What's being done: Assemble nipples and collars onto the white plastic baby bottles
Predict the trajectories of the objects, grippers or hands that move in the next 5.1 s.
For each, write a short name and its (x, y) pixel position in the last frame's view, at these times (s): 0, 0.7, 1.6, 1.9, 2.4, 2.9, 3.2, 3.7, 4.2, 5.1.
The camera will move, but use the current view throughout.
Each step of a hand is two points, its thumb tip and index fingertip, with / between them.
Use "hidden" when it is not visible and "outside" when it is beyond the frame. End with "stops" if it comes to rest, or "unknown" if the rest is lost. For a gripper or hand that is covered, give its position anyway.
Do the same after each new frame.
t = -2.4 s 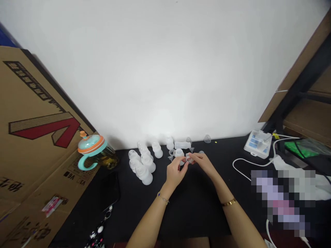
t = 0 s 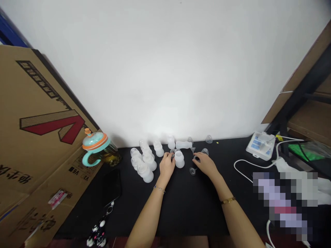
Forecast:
translucent white bottle collar: (172, 152) (168, 151) (187, 154) (189, 156) (190, 159) (195, 150) (196, 150) (198, 150) stops
clear silicone nipple: (172, 156) (167, 155) (185, 158) (186, 159) (188, 160) (190, 161) (192, 164) (192, 168) (191, 166) (188, 165)
left hand: (173, 158)/(174, 153) (169, 152)/(170, 152) (185, 162)/(187, 160) (186, 162)/(188, 161) (189, 164)/(191, 162) (188, 166)/(194, 163) (194, 167)/(192, 161) (197, 169)/(190, 168) (195, 168)/(189, 170) (192, 165)/(187, 161)
right hand: (194, 159)/(192, 155) (194, 158)/(192, 154) (191, 156)/(184, 153) (192, 155)/(184, 155) (191, 164)/(186, 156) (192, 156)/(193, 146) (193, 155)/(195, 146) (194, 154)/(196, 145) (204, 143)/(196, 149) (201, 145)/(196, 148)

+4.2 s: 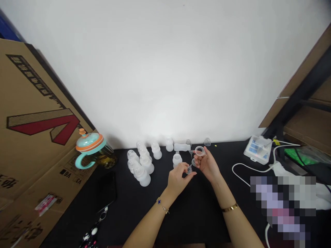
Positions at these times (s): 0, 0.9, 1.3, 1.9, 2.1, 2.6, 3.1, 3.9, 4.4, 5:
translucent white bottle collar: (200, 151) (197, 151) (197, 151) (197, 151) (197, 152) (196, 152) (191, 157) (187, 160) (189, 159) (190, 157)
clear silicone nipple: (189, 169) (186, 169) (185, 166) (187, 170) (188, 169) (187, 170) (187, 166) (184, 165) (183, 165) (182, 168)
left hand: (194, 171)/(187, 174) (190, 169)/(186, 164) (186, 168)/(186, 161) (192, 169)/(189, 168) (187, 167)/(189, 166) (192, 169)/(188, 172) (191, 167)/(187, 160) (189, 166)/(184, 157) (185, 164)/(184, 162) (190, 167)/(182, 167)
right hand: (203, 146)/(195, 152) (200, 148)/(195, 151) (199, 148)/(195, 151) (199, 148)/(194, 152) (199, 148)/(194, 151) (198, 149)/(193, 153) (193, 152)/(188, 159) (189, 158)/(185, 162) (190, 156)/(187, 160) (191, 155)/(186, 159)

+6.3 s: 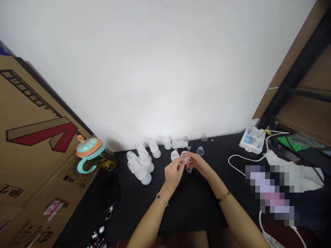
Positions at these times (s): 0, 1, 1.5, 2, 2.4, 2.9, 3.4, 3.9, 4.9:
right hand: (186, 151)/(182, 157) (185, 153)/(183, 161) (184, 154)/(183, 163) (185, 153)/(184, 163) (184, 153)/(183, 165) (184, 153)/(188, 166) (183, 155)/(187, 166) (182, 156)/(186, 165) (184, 154)/(183, 158)

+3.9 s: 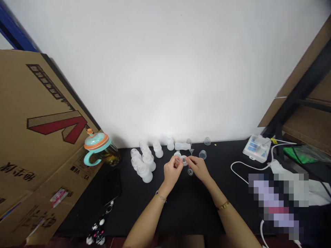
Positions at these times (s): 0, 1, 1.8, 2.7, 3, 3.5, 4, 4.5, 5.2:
left hand: (181, 160)/(180, 162) (183, 160)/(182, 160) (183, 160)/(184, 161) (183, 159)/(184, 161) (183, 159)/(183, 162) (182, 159)/(183, 163) (182, 160)/(181, 165) (182, 161)/(180, 166) (185, 161)/(183, 169)
right hand: (185, 158)/(188, 167) (187, 156)/(186, 160) (186, 158)/(184, 160) (186, 158)/(184, 160) (185, 158)/(184, 160) (185, 159)/(184, 160) (186, 159)/(184, 160) (186, 158)/(183, 156) (187, 157)/(184, 157)

